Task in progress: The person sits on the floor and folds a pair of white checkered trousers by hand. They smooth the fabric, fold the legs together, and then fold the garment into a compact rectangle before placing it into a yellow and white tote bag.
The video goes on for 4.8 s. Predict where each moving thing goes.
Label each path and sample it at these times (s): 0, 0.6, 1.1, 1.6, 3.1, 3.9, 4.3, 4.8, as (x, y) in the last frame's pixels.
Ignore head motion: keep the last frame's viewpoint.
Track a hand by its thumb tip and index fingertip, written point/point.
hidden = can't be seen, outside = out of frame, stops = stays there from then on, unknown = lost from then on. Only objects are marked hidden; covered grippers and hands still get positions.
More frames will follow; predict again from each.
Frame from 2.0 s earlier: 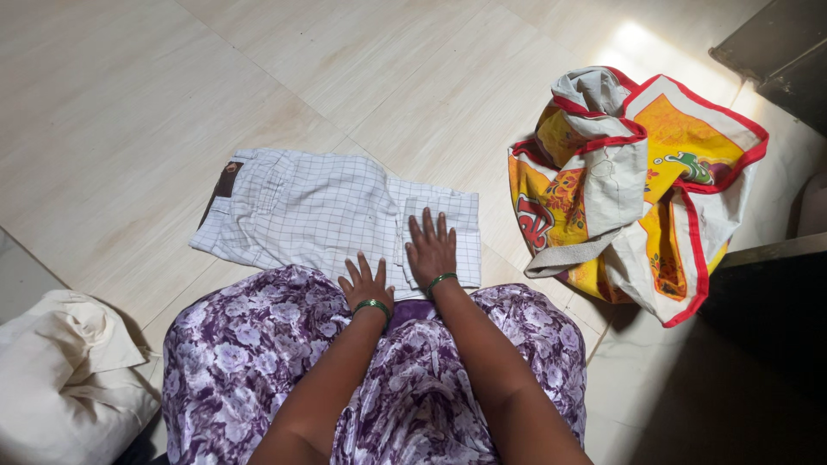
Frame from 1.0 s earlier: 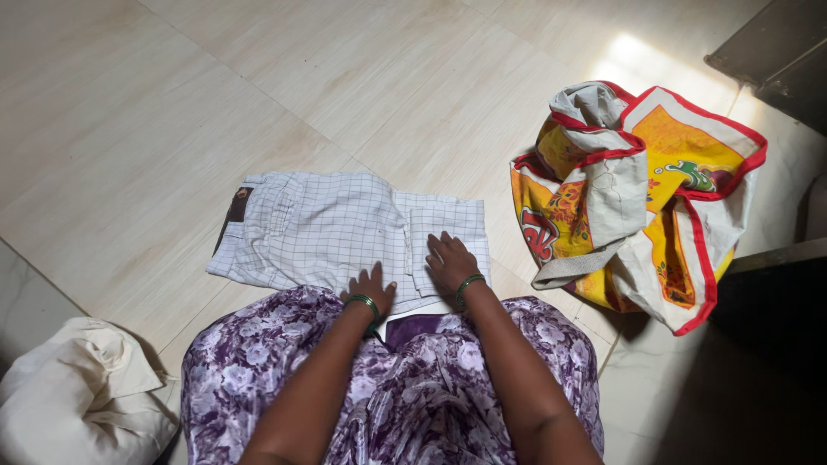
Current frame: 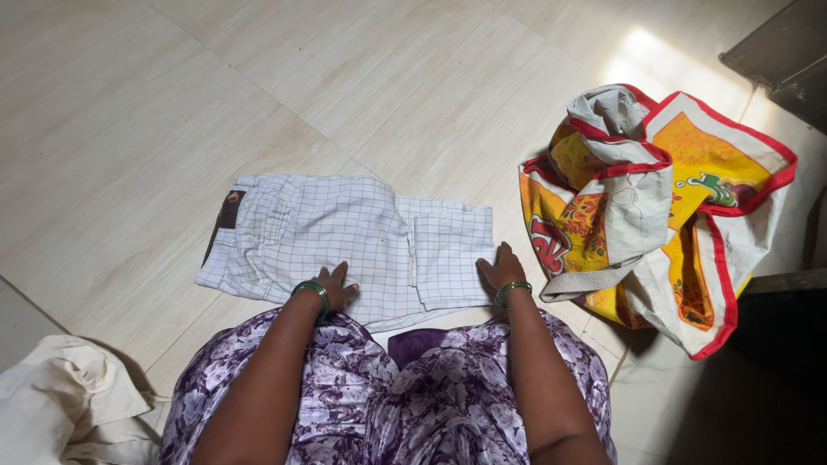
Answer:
white checkered trousers: (351, 245) (352, 245) (380, 250) (380, 250) (389, 248) stops
left hand: (358, 288)/(343, 262) (357, 289)/(345, 266) (370, 297)/(367, 275) (375, 297)/(372, 274) (316, 248)/(287, 238) (287, 245)/(252, 249) (293, 250)/(272, 252) (302, 243)/(282, 232)
right hand: (479, 262)/(506, 245) (475, 267)/(502, 250) (514, 250)/(529, 232) (498, 251)/(514, 233) (446, 271)/(460, 238) stops

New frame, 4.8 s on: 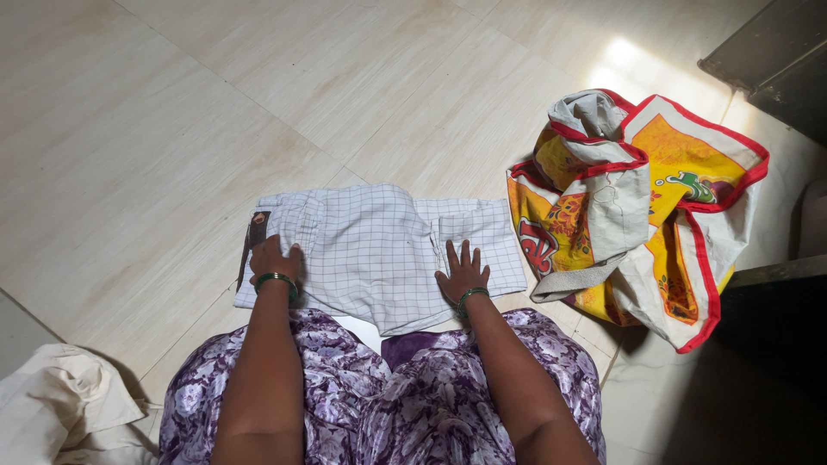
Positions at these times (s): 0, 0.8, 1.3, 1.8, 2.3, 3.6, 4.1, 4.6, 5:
white checkered trousers: (382, 253) (382, 253) (381, 253) (386, 254) (383, 251) (399, 255) (404, 259) stops
left hand: (297, 249)/(278, 238) (277, 247)/(231, 217) (290, 267)/(232, 250) (289, 255)/(281, 249) (282, 251)/(260, 228) (362, 274)/(354, 233) (377, 275)/(368, 234) (398, 279)/(385, 249) (381, 281)/(384, 257)
right hand: (436, 275)/(449, 241) (435, 275)/(449, 241) (434, 276)/(447, 241) (434, 276)/(447, 241) (431, 271)/(445, 242) (359, 316)/(358, 283) (380, 302)/(375, 286) (414, 258)/(423, 244) (386, 281)/(389, 249)

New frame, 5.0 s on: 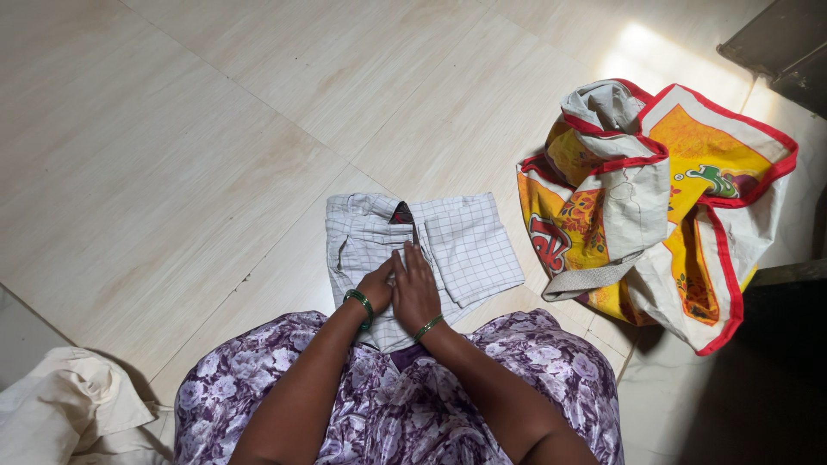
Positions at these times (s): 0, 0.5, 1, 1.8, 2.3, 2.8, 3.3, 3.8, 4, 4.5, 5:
white checkered trousers: (417, 258) (413, 259) (413, 262) (413, 262) (411, 266) (409, 267) (411, 265) (401, 264) (390, 261) (383, 259) (381, 264)
left hand: (390, 282)/(393, 257) (342, 253)/(302, 245) (366, 268)/(315, 254) (382, 282)/(342, 240) (375, 274)/(346, 235) (399, 291)/(391, 256) (401, 277)/(395, 245) (399, 260)/(399, 237) (378, 243)/(391, 235) (365, 253)/(361, 237) (344, 261)/(334, 249)
right hand: (395, 283)/(398, 251) (393, 285)/(398, 254) (391, 286)/(397, 256) (480, 245)/(511, 227) (474, 259)/(512, 238) (484, 246)/(502, 247) (484, 260)/(490, 248) (437, 272)/(446, 254) (407, 270)/(419, 248) (373, 282)/(371, 256) (397, 261)/(412, 229)

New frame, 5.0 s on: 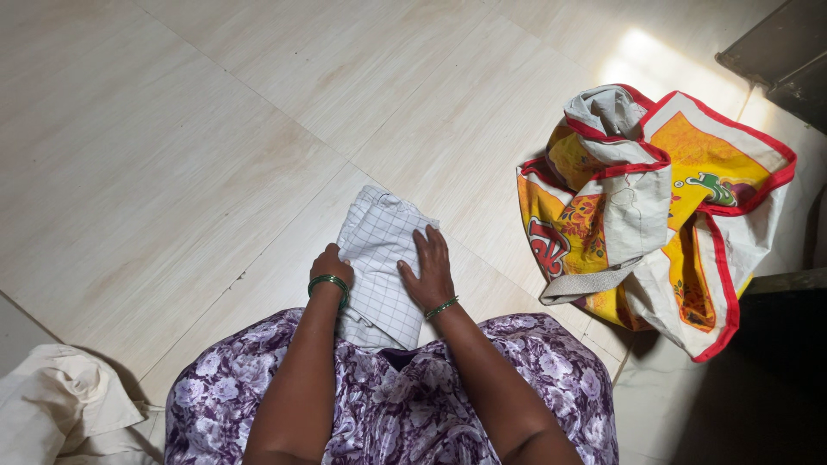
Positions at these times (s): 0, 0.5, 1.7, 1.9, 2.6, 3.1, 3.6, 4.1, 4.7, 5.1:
white checkered trousers: (384, 265) (406, 286) (412, 291) stops
left hand: (347, 261)/(336, 249) (373, 264)/(381, 255) (385, 262)/(375, 256) (386, 261)/(376, 256) (401, 272)/(380, 237) (422, 298)/(414, 266) (419, 294)/(412, 265) stops
right hand: (401, 263)/(417, 230) (434, 264)/(455, 235) (446, 252)/(449, 236) (446, 252)/(447, 238) (454, 269)/(462, 264) (423, 308)/(428, 273) (417, 296)/(422, 263) (418, 292)/(422, 261) (417, 290)/(421, 260) (418, 286)/(422, 257)

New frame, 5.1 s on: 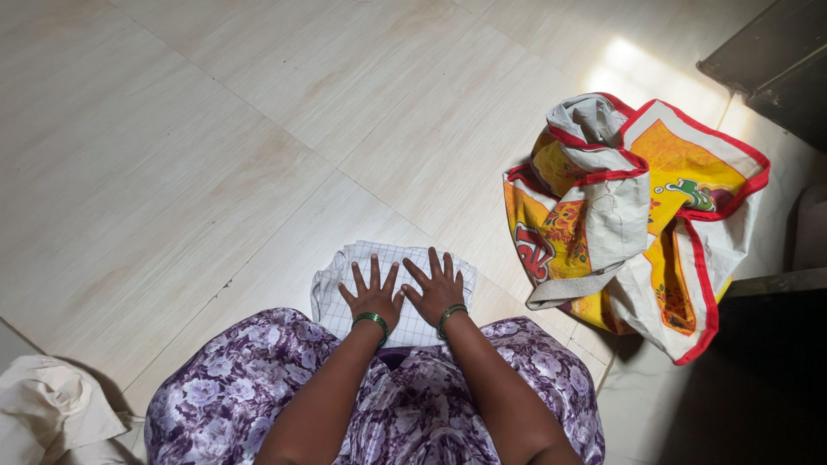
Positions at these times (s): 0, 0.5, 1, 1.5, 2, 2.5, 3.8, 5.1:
left hand: (402, 291)/(395, 263) (379, 274)/(361, 247) (374, 275)/(354, 247) (369, 273)/(339, 254) (371, 275)/(340, 256) (370, 280)/(337, 269) (369, 297)/(337, 272) (414, 336)/(406, 301)
right hand: (402, 288)/(406, 260) (407, 281)/(417, 251) (408, 277)/(419, 247) (416, 286)/(453, 254) (413, 281)/(451, 256) (411, 282)/(449, 254) (416, 280)/(447, 249) (470, 274)/(483, 254)

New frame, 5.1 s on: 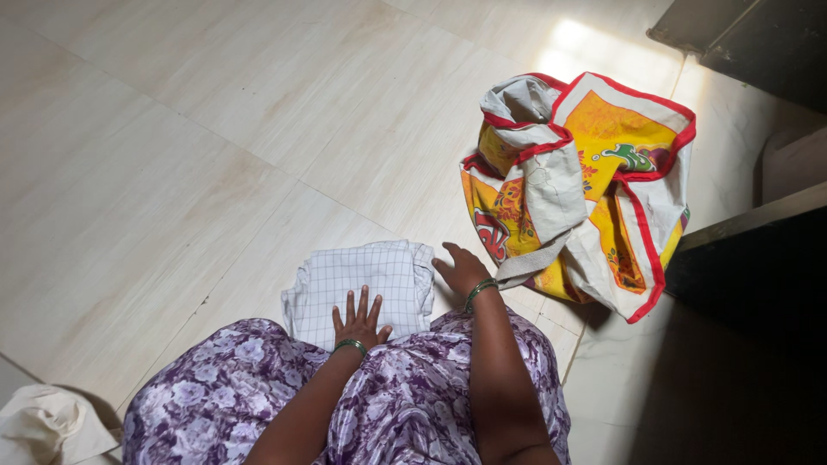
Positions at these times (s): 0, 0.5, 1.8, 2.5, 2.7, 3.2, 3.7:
yellow and white tote bag with red trim: (579, 194) (576, 194) (541, 193) (540, 199) (545, 208) (550, 213) (544, 204)
left hand: (390, 327)/(380, 296) (387, 322)/(373, 291) (388, 314)/(371, 286) (389, 321)/(373, 285) (387, 325)/(376, 286) (363, 311)/(351, 282) (338, 288)/(291, 276)
right hand: (432, 260)/(445, 240) (556, 231)/(584, 227) (542, 219)/(555, 212) (514, 256)/(539, 238) (509, 291)/(503, 267) (491, 296)/(499, 290) (404, 281)/(423, 254)

